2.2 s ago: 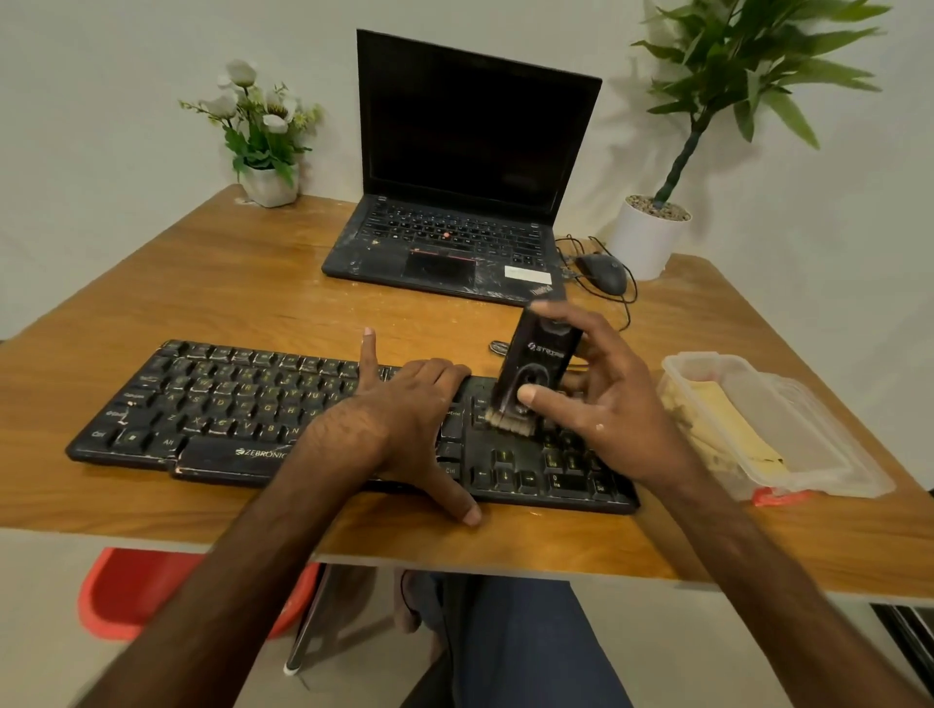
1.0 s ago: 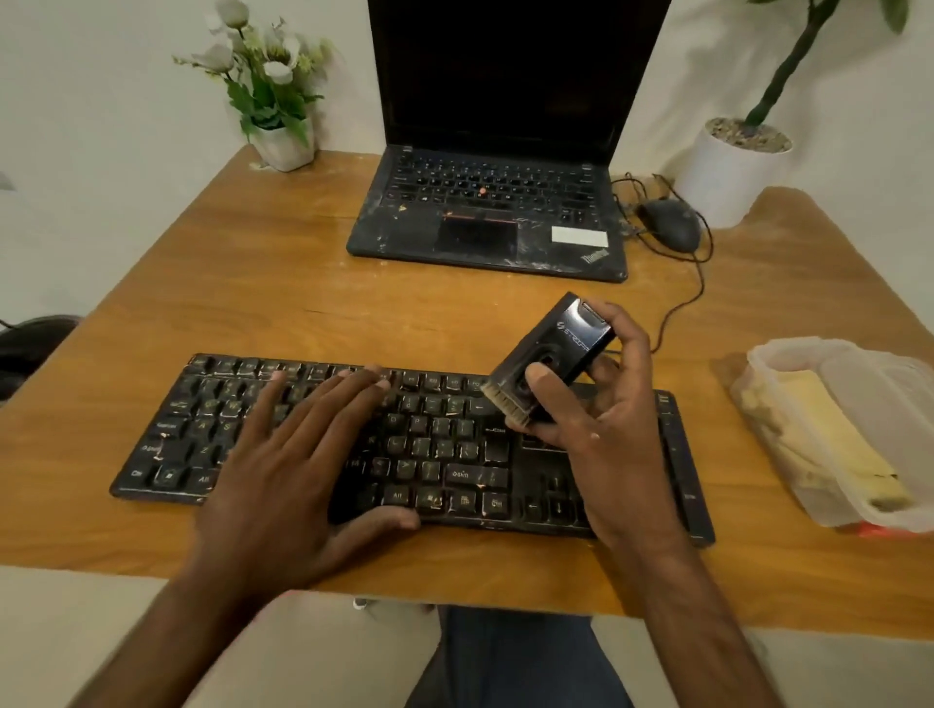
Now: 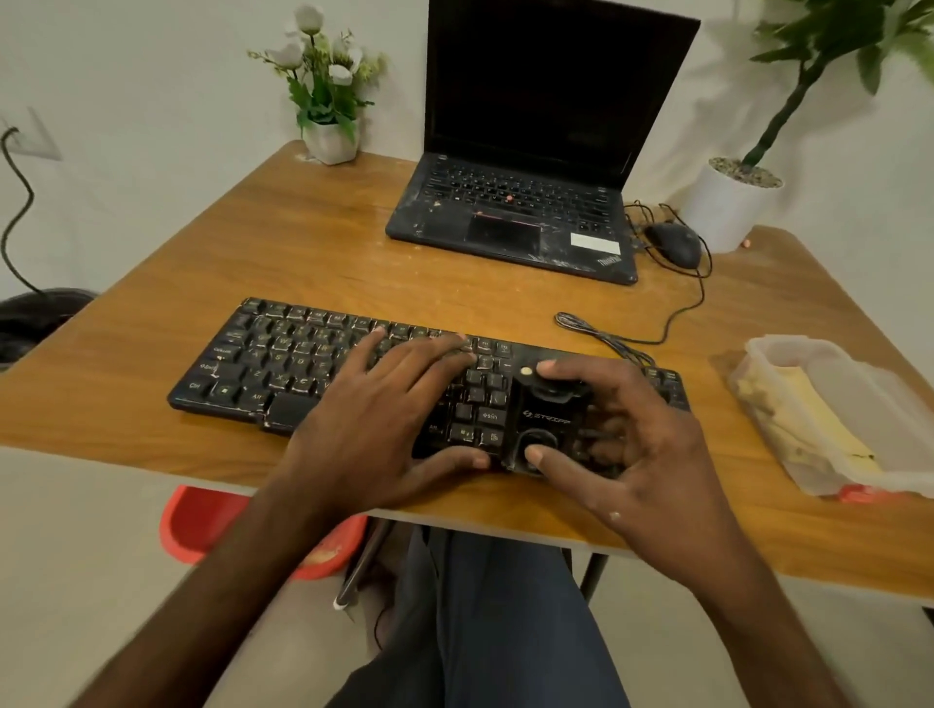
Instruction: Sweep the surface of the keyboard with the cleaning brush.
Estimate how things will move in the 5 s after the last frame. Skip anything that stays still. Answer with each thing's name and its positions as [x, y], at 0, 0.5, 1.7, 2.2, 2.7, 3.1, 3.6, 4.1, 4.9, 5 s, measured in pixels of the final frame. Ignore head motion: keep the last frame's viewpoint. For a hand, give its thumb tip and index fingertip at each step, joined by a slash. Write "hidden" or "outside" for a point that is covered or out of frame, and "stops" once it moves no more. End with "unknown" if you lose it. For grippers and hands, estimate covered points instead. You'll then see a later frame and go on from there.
black cleaning brush: [543, 422] [559, 388] [581, 390] [578, 380] [548, 389] [560, 355] [533, 389] [524, 383] [524, 368] [533, 356]
left hand: [488, 449]/[465, 354] [488, 455]/[480, 374] [486, 450]/[473, 371] [485, 450]/[473, 372] [487, 451]/[473, 382] [485, 454]/[472, 383] [486, 450]/[469, 382] [485, 448]/[457, 397] stops
right hand: [533, 459]/[551, 370] [546, 418]/[568, 337] [576, 409]/[614, 339] [564, 409]/[606, 324] [530, 419]/[559, 341] [539, 385]/[564, 305] [524, 420]/[537, 343] [516, 416]/[520, 340] [527, 398]/[528, 314] [535, 376]/[539, 301]

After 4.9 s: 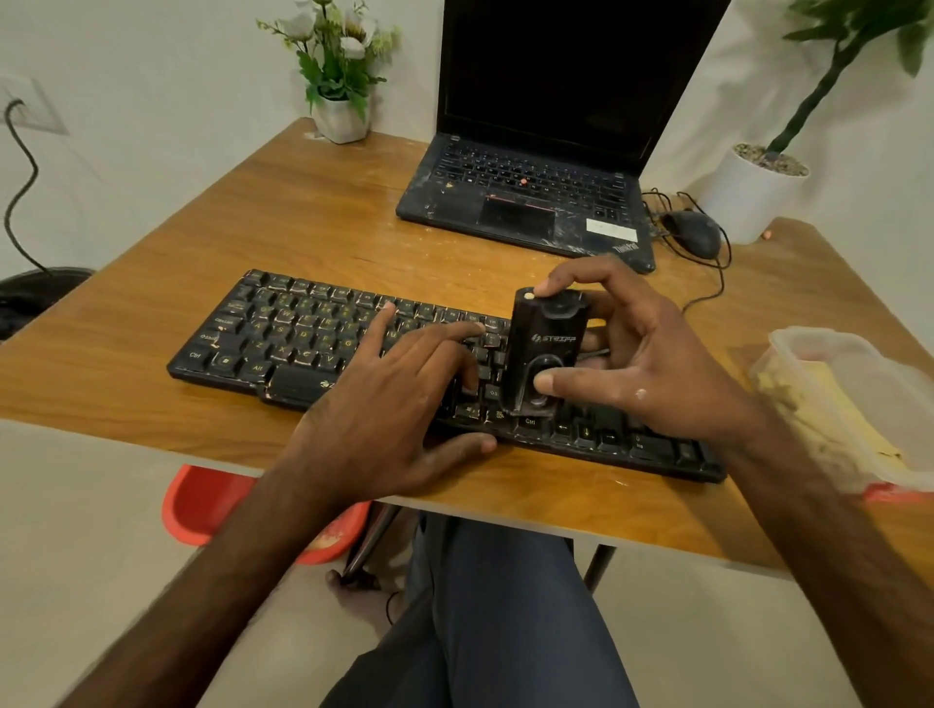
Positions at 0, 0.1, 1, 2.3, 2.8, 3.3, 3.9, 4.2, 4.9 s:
black cleaning brush: [543, 352] [551, 339] [568, 348] [529, 361] [528, 360] [517, 377] [523, 384] [545, 400] [571, 394]
left hand: [501, 433]/[472, 381] [500, 434]/[472, 380] [501, 437]/[476, 376] [501, 433]/[467, 360] [503, 435]/[468, 346] [498, 430]/[461, 336] [498, 429]/[465, 335] [498, 432]/[465, 338] [500, 431]/[469, 377]
right hand: [545, 383]/[549, 295] [553, 361]/[560, 281] [555, 387]/[581, 282] [523, 397]/[513, 321] [519, 393]/[511, 315] [512, 396]/[500, 328] [517, 409]/[508, 332] [534, 434]/[534, 353] [555, 422]/[557, 349]

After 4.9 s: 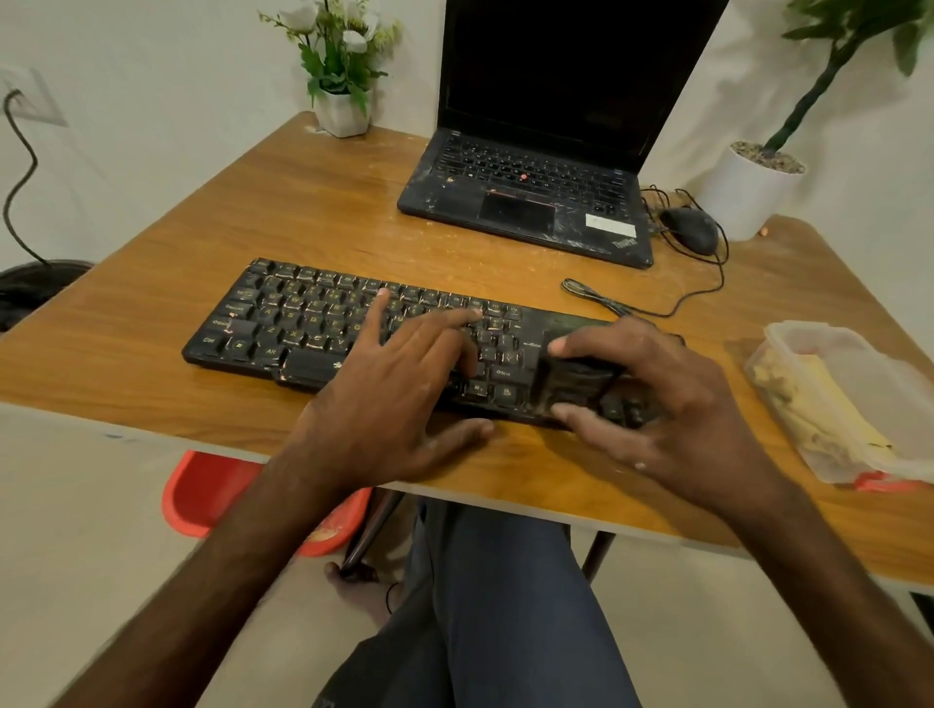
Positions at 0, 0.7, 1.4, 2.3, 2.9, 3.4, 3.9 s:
black cleaning brush: [572, 382] [528, 404] [553, 333] [552, 303] [545, 266] [535, 333] [566, 283]
left hand: [501, 419]/[471, 368] [489, 416]/[470, 378] [499, 420]/[472, 273] [488, 430]/[501, 268] [488, 430]/[494, 264] stops
right hand: [556, 410]/[558, 338] [516, 438]/[500, 373] [537, 369]/[546, 290] [543, 333]/[544, 253] [535, 293]/[541, 216] [529, 357]/[530, 279] [548, 307]/[562, 232]

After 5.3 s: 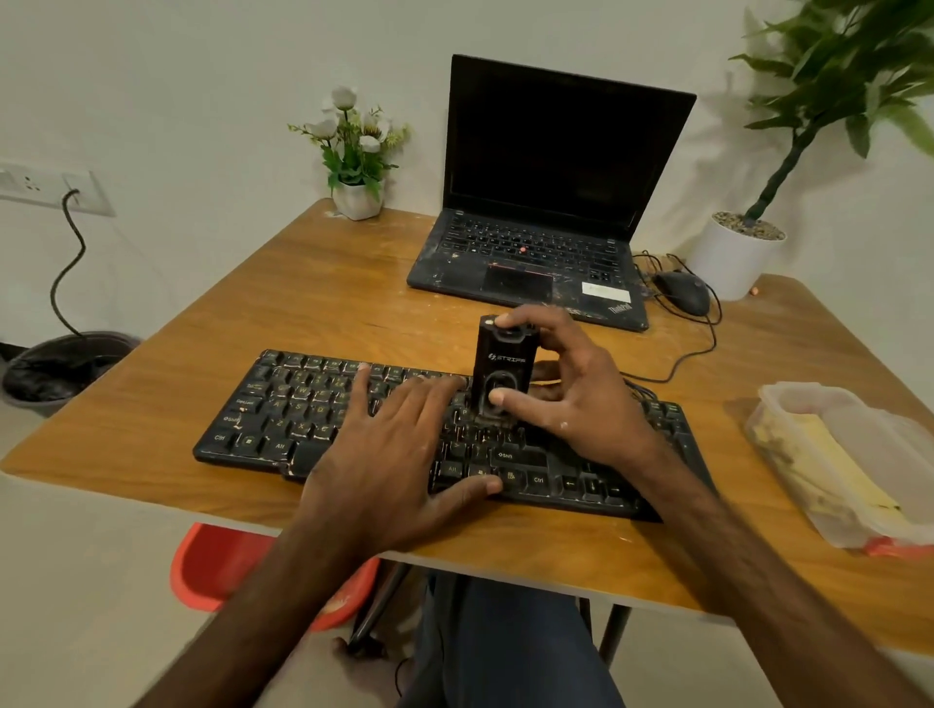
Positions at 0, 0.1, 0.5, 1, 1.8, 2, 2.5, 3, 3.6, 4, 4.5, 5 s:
black cleaning brush: [504, 366] [514, 349] [503, 365] [492, 365] [516, 335] [520, 368] [532, 342] [502, 402] [505, 402] [479, 422] [518, 357] [539, 375]
left hand: [499, 471]/[454, 379] [499, 471]/[454, 383] [502, 472]/[458, 381] [503, 472]/[457, 378] [500, 473]/[455, 380] [498, 472]/[452, 380] [499, 475]/[453, 382] [493, 461]/[450, 373] [486, 461]/[446, 375] [481, 457]/[449, 376] [486, 462]/[443, 372] [486, 465]/[440, 371]
right hand: [498, 390]/[507, 317] [504, 372]/[510, 303] [502, 390]/[484, 319] [496, 396]/[475, 324] [508, 360]/[502, 296] [514, 392]/[519, 318] [523, 365]/[525, 303] [496, 430]/[503, 357] [501, 426]/[502, 359] [474, 457]/[473, 384] [505, 377]/[515, 310] [528, 397]/[544, 328]

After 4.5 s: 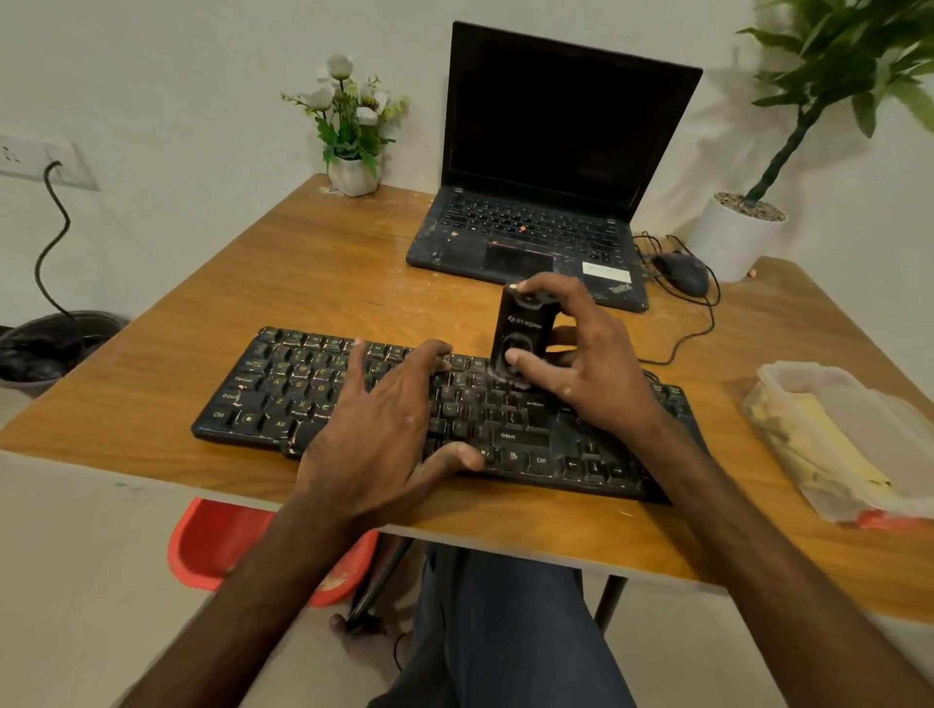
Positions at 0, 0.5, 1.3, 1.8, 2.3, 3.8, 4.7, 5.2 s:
black cleaning brush: [522, 334] [544, 351] [556, 348] [562, 319] [584, 329] [481, 357] [484, 349] [493, 327]
left hand: [492, 437]/[447, 349] [493, 440]/[444, 348] [494, 434]/[444, 352] [493, 433]/[446, 353] [486, 424]/[444, 354] [401, 472]/[383, 357] stops
right hand: [509, 354]/[521, 286] [533, 374]/[550, 304] [543, 369]/[566, 301] [557, 329]/[582, 268] [588, 326]/[584, 311] [466, 389]/[486, 307] [474, 381]/[487, 305] [482, 359]/[492, 285]

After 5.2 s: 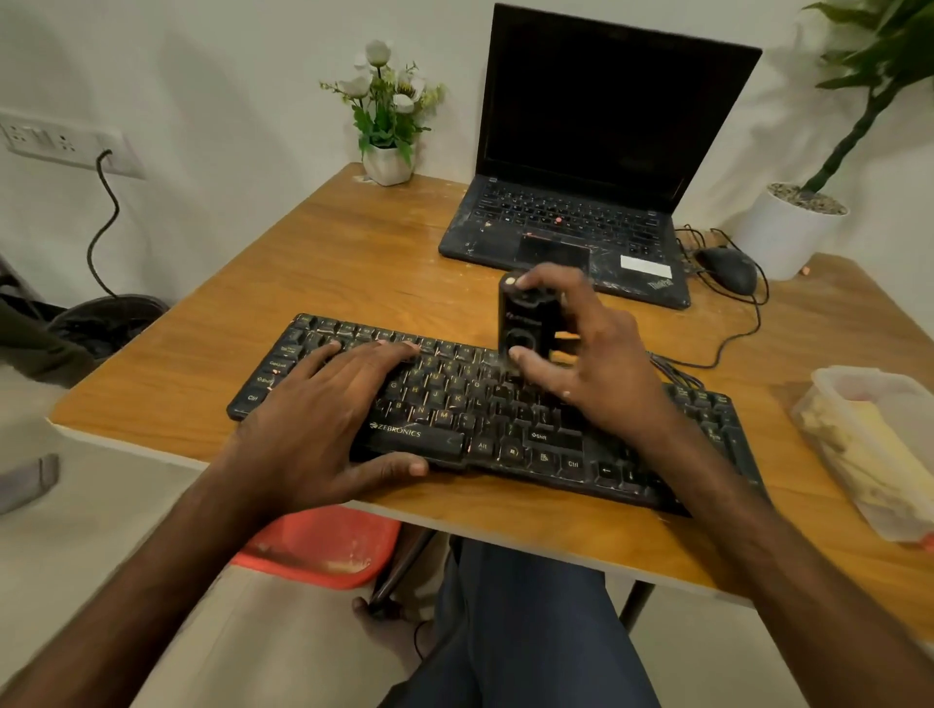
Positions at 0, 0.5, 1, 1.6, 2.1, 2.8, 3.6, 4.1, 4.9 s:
black cleaning brush: [527, 321] [515, 322] [524, 302] [513, 304] [506, 326] [495, 357] [506, 366] [480, 424] [483, 414]
right hand: [514, 353]/[528, 277] [504, 348]/[519, 274] [512, 328]/[518, 256] [502, 332]/[502, 259] [500, 351]/[511, 278] [492, 389]/[500, 313] [489, 401]/[505, 322] [482, 450]/[466, 372] [478, 446]/[477, 365]

